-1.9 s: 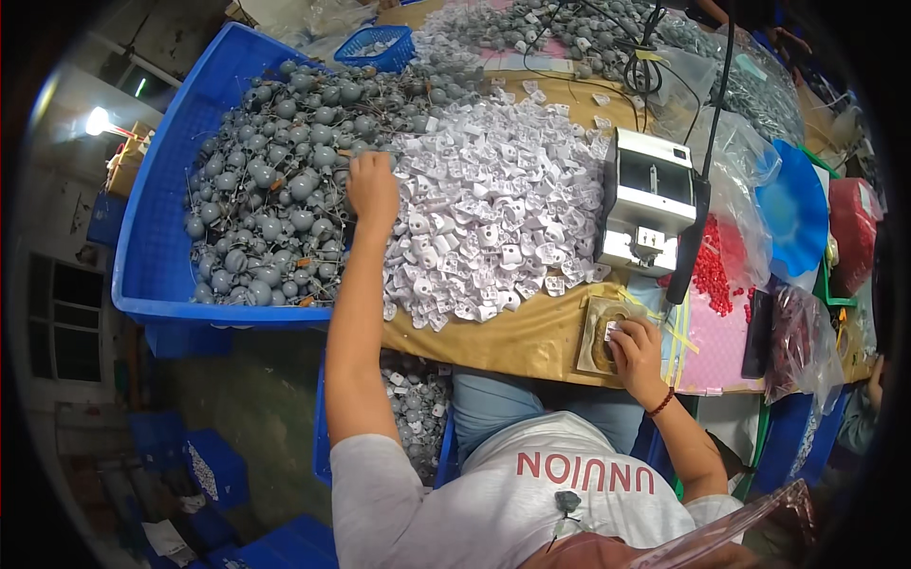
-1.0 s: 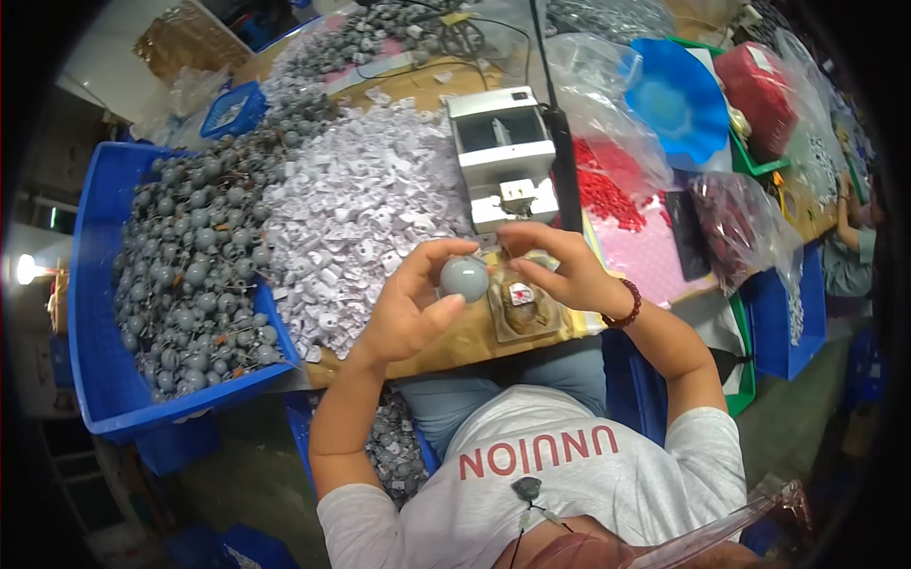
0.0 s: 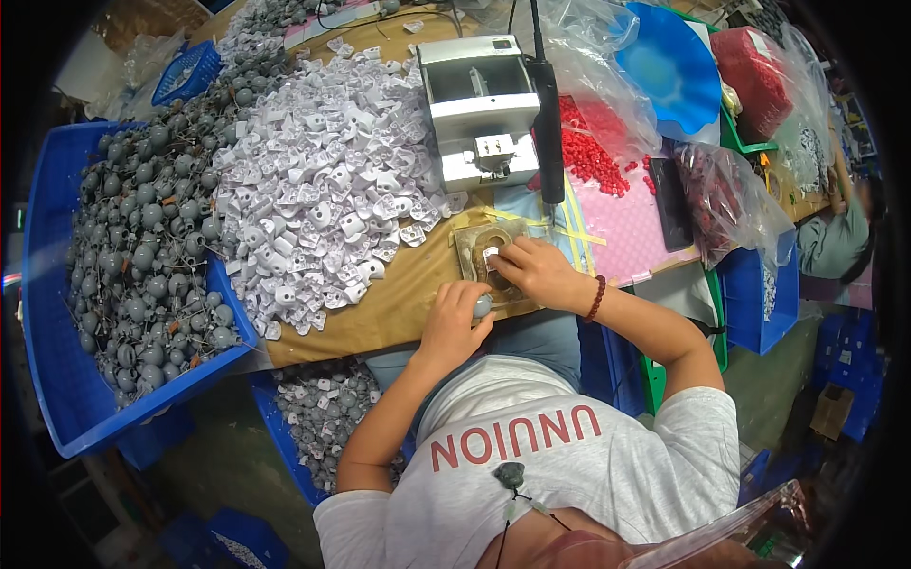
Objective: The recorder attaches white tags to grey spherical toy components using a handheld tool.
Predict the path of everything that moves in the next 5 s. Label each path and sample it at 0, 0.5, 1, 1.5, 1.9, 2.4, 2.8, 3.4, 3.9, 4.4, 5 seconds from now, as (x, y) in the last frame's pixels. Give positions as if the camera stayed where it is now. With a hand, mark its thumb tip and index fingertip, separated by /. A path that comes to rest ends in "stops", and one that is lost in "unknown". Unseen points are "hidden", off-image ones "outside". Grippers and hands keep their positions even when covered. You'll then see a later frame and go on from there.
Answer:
black electric screwdriver: (547, 131) (547, 131) (547, 131) (547, 131) (547, 131) (547, 131) (547, 131) (619, 109) (485, 80) (529, 190) (515, 250)
grey ball component with wire: (481, 304) (517, 271) (550, 241) (542, 232) (528, 217) (494, 244) (503, 248) (500, 252) (497, 253) hidden hidden
left hand: (488, 315)/(484, 291) (485, 294)/(492, 262) (475, 290)/(494, 261) (477, 289)/(495, 261) (478, 289)/(495, 262) (480, 288)/(490, 268) (496, 272)/(495, 243) (495, 272)/(493, 248) (495, 269)/(489, 248) (493, 267)/(484, 258) (498, 266)/(491, 236)
right hand: (512, 282)/(497, 263) (521, 280)/(509, 266) (539, 248)/(540, 227) (533, 224)/(531, 227) (528, 221)/(519, 213) (487, 257)/(505, 238) (507, 235)/(510, 213) (540, 125)/(577, 68) (457, 131)/(472, 93) (483, 223)/(494, 213) (471, 280)/(482, 221)

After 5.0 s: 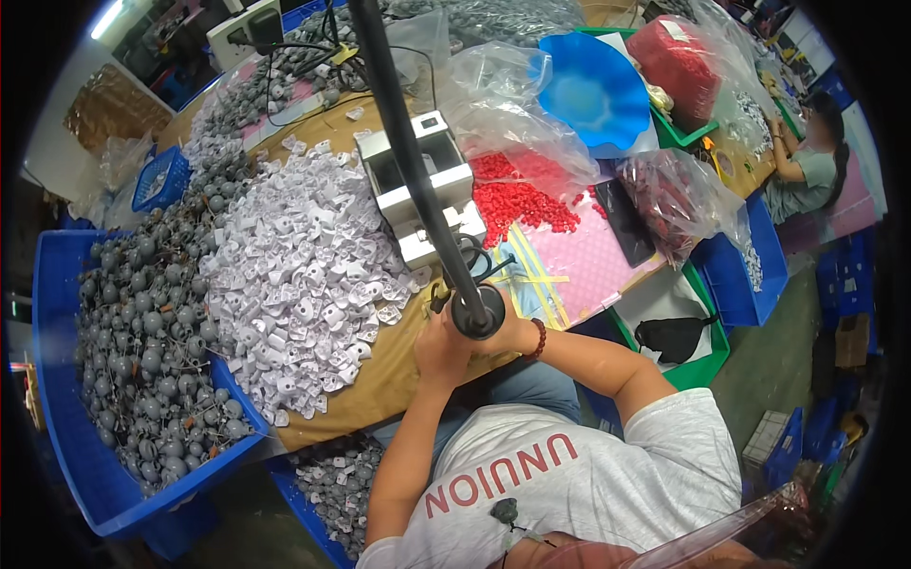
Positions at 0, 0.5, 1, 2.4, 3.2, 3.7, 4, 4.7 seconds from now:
black electric screwdriver: (477, 310) (495, 263) (492, 196) stops
white plastic tag: hidden hidden hidden (276, 384) (470, 316) stops
small red plastic insert: hidden hidden hidden hidden (549, 236) (523, 263) (507, 280) (468, 321)
left hand: (471, 325)/(460, 300) (469, 328)/(456, 306) (469, 332)/(462, 312) (278, 394)/(256, 377) (469, 338)/(478, 310) (437, 328)/(425, 293) (221, 288)/(218, 274) (207, 240)/(207, 234)
right hand: (446, 344)/(442, 292) (458, 291)/(468, 255) (480, 291)/(476, 274) (545, 282)/(541, 273) (543, 245)/(543, 240) (483, 330)/(478, 322) (489, 331)/(474, 321) (513, 288)/(507, 282)

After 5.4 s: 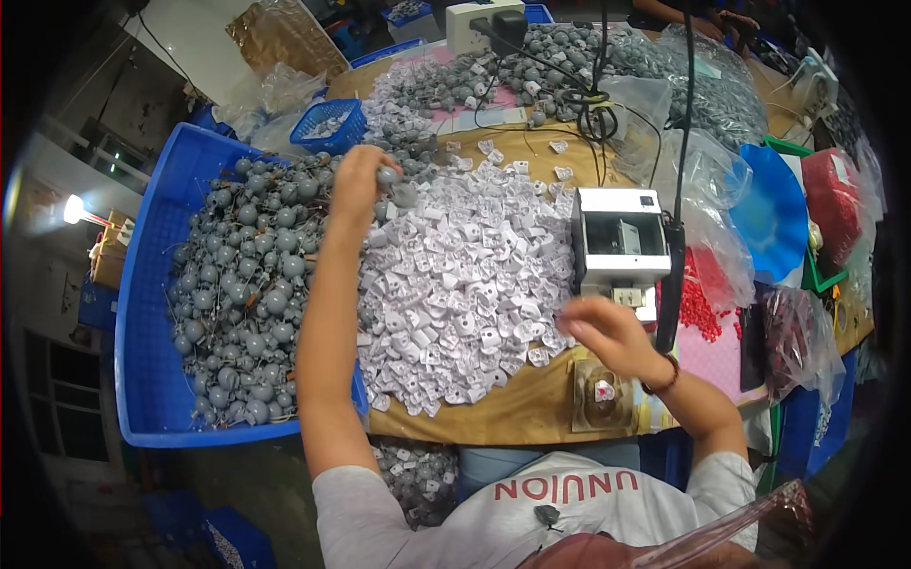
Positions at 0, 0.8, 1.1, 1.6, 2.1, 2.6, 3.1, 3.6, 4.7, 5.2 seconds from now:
black electric screwdriver: (670, 287) (670, 287) (670, 287) (670, 287) (670, 287) (670, 287) (670, 287) (666, 280) (677, 277) (646, 279)
grey ball component with wire: (386, 176) (572, 431) (581, 428) (617, 404) (648, 382) (633, 369) (603, 374) (604, 380) stops
left hand: (375, 154)/(384, 164) (590, 431)/(585, 407) (593, 427)/(590, 415) (586, 414)/(594, 395) (585, 408)/(602, 390) (586, 407)/(600, 391) (592, 403)/(597, 386) (597, 393)/(601, 373) stops
right hand: (571, 330)/(560, 313) (617, 403)/(608, 391) (612, 404)/(603, 392) (611, 411)/(604, 399) (642, 389)/(644, 376) (630, 381)/(625, 363) (601, 386)/(613, 363) (655, 293)/(673, 266) (629, 301)/(642, 283) (613, 303)/(628, 272)

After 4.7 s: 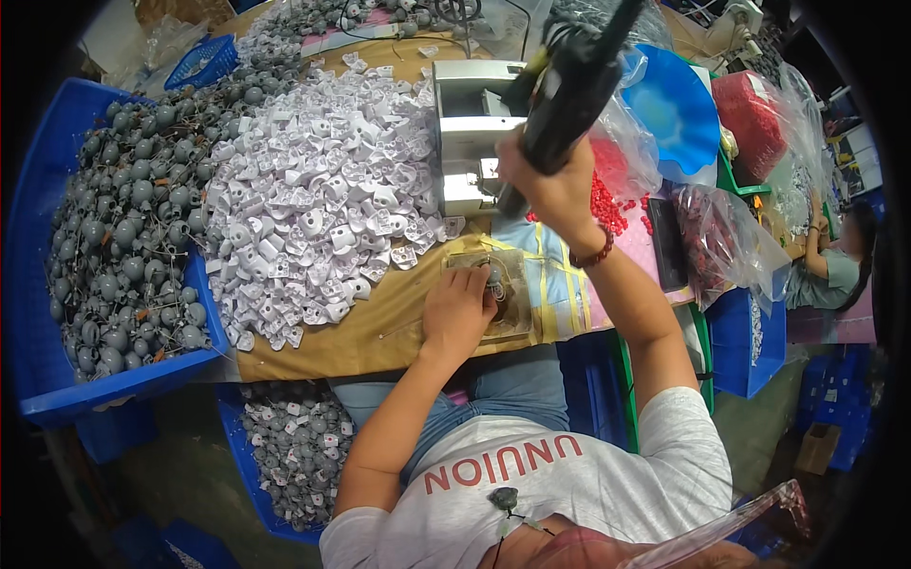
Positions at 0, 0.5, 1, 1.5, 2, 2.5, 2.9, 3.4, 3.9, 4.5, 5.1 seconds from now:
black electric screwdriver: (558, 121) (521, 136) (502, 99) (540, 198) (543, 222) (542, 254) (574, 172) (542, 175) stops
grey ball component with wire: (494, 282) (491, 281) (491, 281) hidden hidden hidden (490, 275) (489, 275) (425, 378) hidden hidden
left hand: (487, 298)/(485, 274) (486, 300)/(484, 274) (487, 299)/(483, 274) (486, 296)/(481, 276) (485, 299)/(480, 281) (488, 299)/(480, 281) (487, 297)/(480, 271) (487, 297)/(483, 278) (428, 371)/(426, 343) (373, 378)/(362, 361) (291, 309)/(265, 289)
right hand: (497, 149)/(512, 125) (479, 159)/(494, 123) (468, 129)/(485, 97) (488, 238)/(507, 179) (488, 262)/(501, 207) (489, 278)/(495, 253) (542, 180)/(555, 166) (494, 258)/(495, 255) (514, 253)/(507, 247) (390, 290)/(380, 280) (305, 183)/(295, 178)

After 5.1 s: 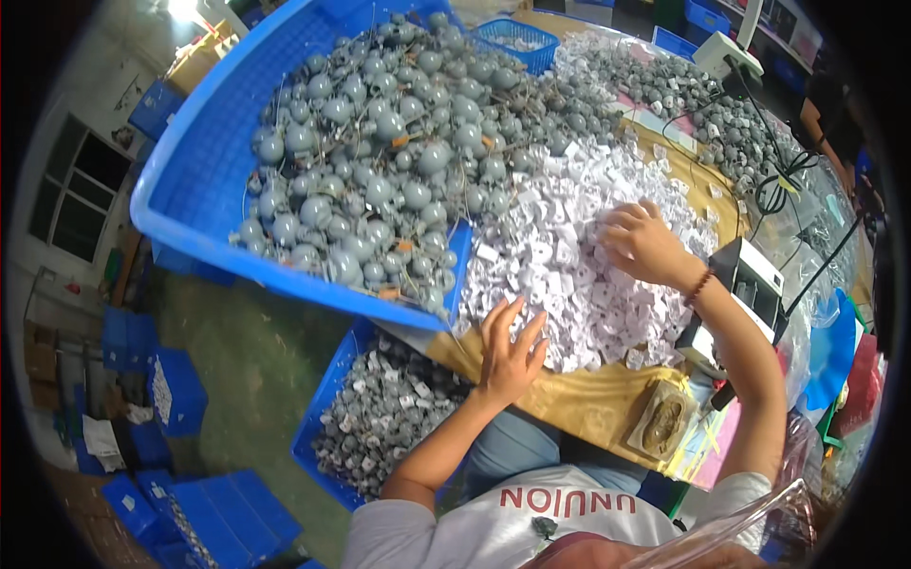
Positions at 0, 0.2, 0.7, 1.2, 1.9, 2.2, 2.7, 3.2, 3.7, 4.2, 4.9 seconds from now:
bunch of grey ball components: hidden hidden (425, 157) (451, 156) (505, 135) (632, 153) (650, 223) (678, 217) stops
left hand: (540, 341)/(538, 315) (520, 286)/(488, 249) (458, 179)/(431, 197) (439, 167)/(442, 175) (532, 133)/(519, 134) (687, 174)/(665, 166) (712, 245)/(693, 232) (737, 322)/(719, 285) (469, 156)/(420, 169) (471, 140)/(415, 159) (477, 117)/(446, 117)
right hand: (610, 250)/(604, 238) (606, 211)/(595, 196) (383, 116)/(393, 81) (383, 129)/(409, 126) (501, 102)/(496, 110) (652, 125)/(640, 135) (669, 185)/(652, 153) (659, 190)/(651, 159) (521, 69)/(521, 61) (455, 58)/(470, 56) (458, 79)/(451, 98)

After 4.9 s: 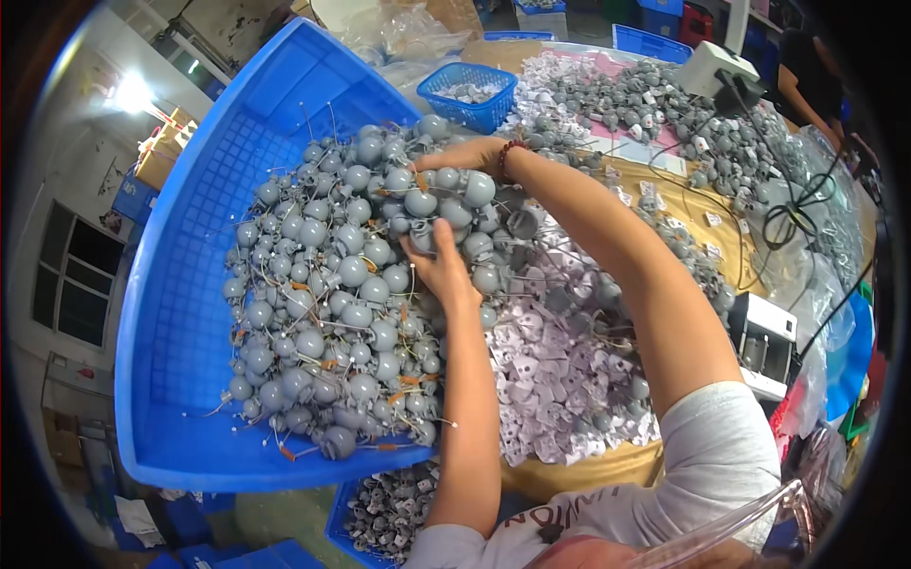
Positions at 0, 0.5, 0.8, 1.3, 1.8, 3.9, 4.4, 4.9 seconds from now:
bunch of grey ball components: (448, 206) (548, 215) (674, 227) (657, 276) (663, 347) stops
bunch of grey ball components: hidden hidden hidden hidden (495, 257) (554, 248) (587, 307) (624, 349)
left hand: (434, 223)/(403, 221) (536, 235)/(494, 217) (679, 273)/(619, 232) (654, 312)/(594, 263) (574, 412)/(563, 354) (582, 231)/(593, 225) (551, 344)/(571, 333) (582, 477)/(580, 447)
right hand: (406, 175)/(407, 191) (537, 170)/(506, 179) (675, 199)/(648, 193) (662, 242)/(645, 186) (597, 206)/(583, 166) (595, 215)/(590, 158) (591, 281)/(574, 234) (719, 490)/(720, 475)

